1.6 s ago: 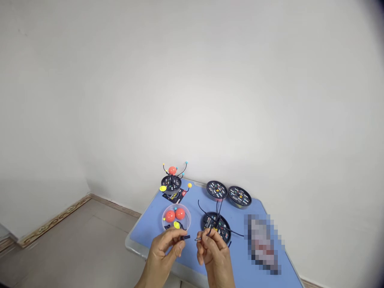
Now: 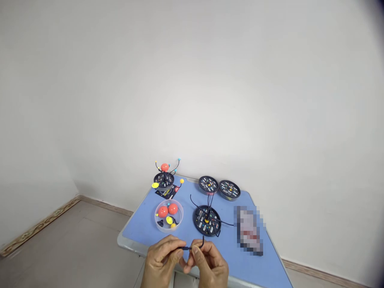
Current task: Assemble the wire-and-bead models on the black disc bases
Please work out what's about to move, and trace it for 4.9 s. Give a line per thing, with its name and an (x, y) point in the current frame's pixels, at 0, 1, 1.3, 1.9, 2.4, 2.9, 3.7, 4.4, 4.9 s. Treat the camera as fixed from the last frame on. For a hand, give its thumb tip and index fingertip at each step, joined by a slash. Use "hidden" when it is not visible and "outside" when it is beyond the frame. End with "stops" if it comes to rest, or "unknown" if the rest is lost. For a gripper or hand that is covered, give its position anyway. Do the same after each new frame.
long curved black wire: (202, 244) (223, 204) (221, 205) (219, 208) stops
black plastic connector: (185, 248) (211, 206) (210, 208) (210, 210) (210, 211) hidden hidden hidden hidden
medium curved black wire: hidden hidden hidden hidden hidden hidden hidden (176, 210) (184, 220)
left hand: (182, 249)/(188, 246) (209, 211)/(212, 204) (210, 210)/(214, 207) (207, 213)/(211, 215) (208, 216)/(212, 212) (206, 218)/(210, 213) (161, 222)/(164, 228) (155, 216)/(159, 220) (163, 215)/(165, 218)
right hand: (195, 244)/(193, 253) (215, 202)/(217, 206) (213, 204)/(214, 207) (213, 208)/(215, 203) (217, 208)/(219, 204) (223, 208)/(224, 203) (167, 219)/(170, 213) (176, 206)/(176, 211) (182, 219)/(184, 229)

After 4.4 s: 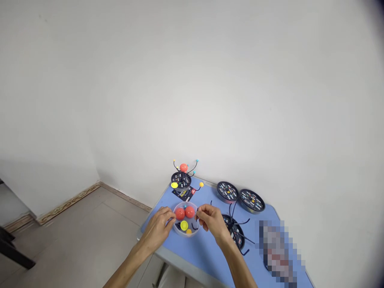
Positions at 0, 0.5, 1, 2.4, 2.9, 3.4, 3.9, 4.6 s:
medium curved black wire: (197, 215) (207, 227) (210, 237) (217, 256) (222, 257) (220, 260) (223, 272) (222, 280)
black plastic connector: hidden hidden hidden (206, 254) (205, 264) (205, 263) (204, 267) (206, 270)
left hand: (175, 217)/(178, 222) (181, 216)/(184, 220) (177, 221)/(183, 225) (209, 253)/(208, 249) (204, 269)/(204, 265) (205, 267)/(204, 261) (204, 268)/(205, 259) (208, 270)/(207, 264)
right hand: (197, 211)/(197, 216) (205, 227)/(207, 237) (213, 234)/(211, 237) (223, 255)/(213, 246) (224, 254)/(215, 256) (224, 257)/(218, 258) (231, 274)/(225, 277) (230, 283)/outside

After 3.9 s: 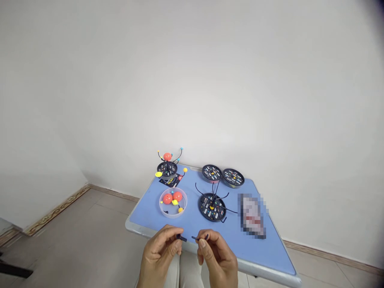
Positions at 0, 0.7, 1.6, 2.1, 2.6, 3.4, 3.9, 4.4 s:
medium curved black wire: (197, 238) (196, 245) (196, 245) (198, 244) (199, 244) (198, 241) (203, 234) (195, 215)
black plastic connector: (182, 238) (184, 240) (185, 241) (188, 242) (191, 244) (193, 241) (201, 230) (202, 217)
left hand: (181, 239)/(183, 232) (184, 240)/(185, 236) (185, 242)/(187, 239) (188, 242)/(191, 239) (189, 244)/(191, 242) (191, 238)/(195, 236) (195, 234)/(203, 223) (203, 220)/(208, 217)
right hand: (202, 238)/(200, 243) (202, 245)/(198, 251) (202, 245)/(199, 250) (203, 244)/(201, 249) (202, 241)/(200, 247) (200, 239)/(197, 246) (205, 238)/(202, 246) (214, 226)/(211, 217)

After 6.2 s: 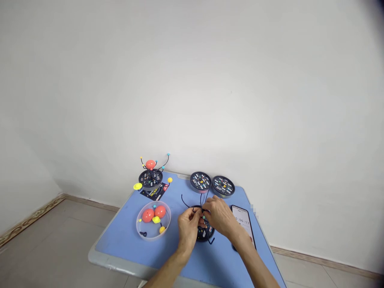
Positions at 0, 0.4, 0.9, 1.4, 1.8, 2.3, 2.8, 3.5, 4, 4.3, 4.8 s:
black plastic connector: (143, 234) (143, 234) (143, 234) (143, 234) (143, 234) (143, 234) (154, 232) (174, 228) (189, 255) (184, 258) (170, 256)
short curved black wire: hidden hidden hidden hidden hidden hidden hidden hidden hidden (163, 232) (148, 241)
left hand: (202, 209)/(203, 213) (203, 208)/(203, 214) (202, 212)/(202, 215) (197, 229)/(193, 218) (135, 231)/(149, 228) (127, 241)/(146, 234) (129, 237)/(145, 229) (159, 225)/(166, 229) (162, 216)/(166, 222) (163, 232)/(163, 240) (149, 243)/(151, 253)
right hand: (207, 211)/(205, 217) (209, 211)/(205, 215) (206, 212)/(204, 218) (207, 213)/(203, 217) (180, 224)/(171, 233) (166, 218)/(156, 226) (148, 229)/(145, 235) (175, 228)/(174, 232) (192, 257)/(188, 257) (184, 261)/(180, 259) (170, 259)/(168, 259)

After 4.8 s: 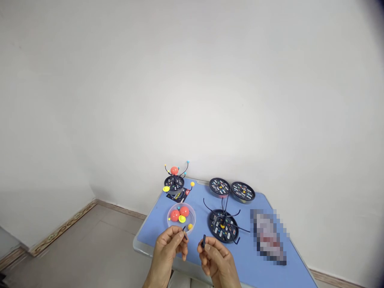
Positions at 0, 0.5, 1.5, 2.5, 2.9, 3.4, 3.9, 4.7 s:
black plastic connector: (203, 241) (189, 230) hidden (185, 220) (180, 224) (186, 224) (185, 227) (182, 236)
short curved black wire: (184, 229) (181, 227) hidden (188, 220) (190, 225) (191, 226) (191, 225) (192, 234)
left hand: (186, 229)/(186, 239) (181, 228)/(183, 225) (179, 217)/(185, 211) (185, 220)/(187, 219) (179, 219)/(182, 219) (186, 223)/(189, 223) (185, 225)/(187, 224) (181, 237)/(183, 236)
right hand: (204, 242)/(201, 245) (188, 231)/(189, 233) (180, 211)/(183, 219) (186, 221)/(185, 224) (191, 220)/(191, 225) (194, 220)/(194, 229) (193, 219)/(194, 230) (197, 229)/(197, 233)

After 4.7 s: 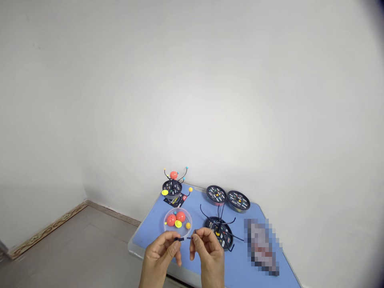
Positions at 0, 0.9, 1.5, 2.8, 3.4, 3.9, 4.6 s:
black plastic connector: (181, 238) (190, 241) (195, 247) (202, 253) (207, 259) (225, 225) (223, 221)
short curved black wire: (190, 237) (209, 238) (211, 246) (207, 254) (212, 260) (229, 227) hidden
left hand: (180, 239)/(181, 238) (190, 241)/(191, 238) (194, 247)/(196, 244) (200, 253)/(204, 250) (205, 260)/(209, 255) (222, 226)/(225, 217) (219, 223)/(229, 217)
right hand: (195, 232)/(195, 236) (207, 240)/(200, 240) (211, 246)/(204, 248) (209, 253)/(204, 263) (212, 262)/(208, 258) (229, 225)/(228, 232) (230, 222)/(225, 226)

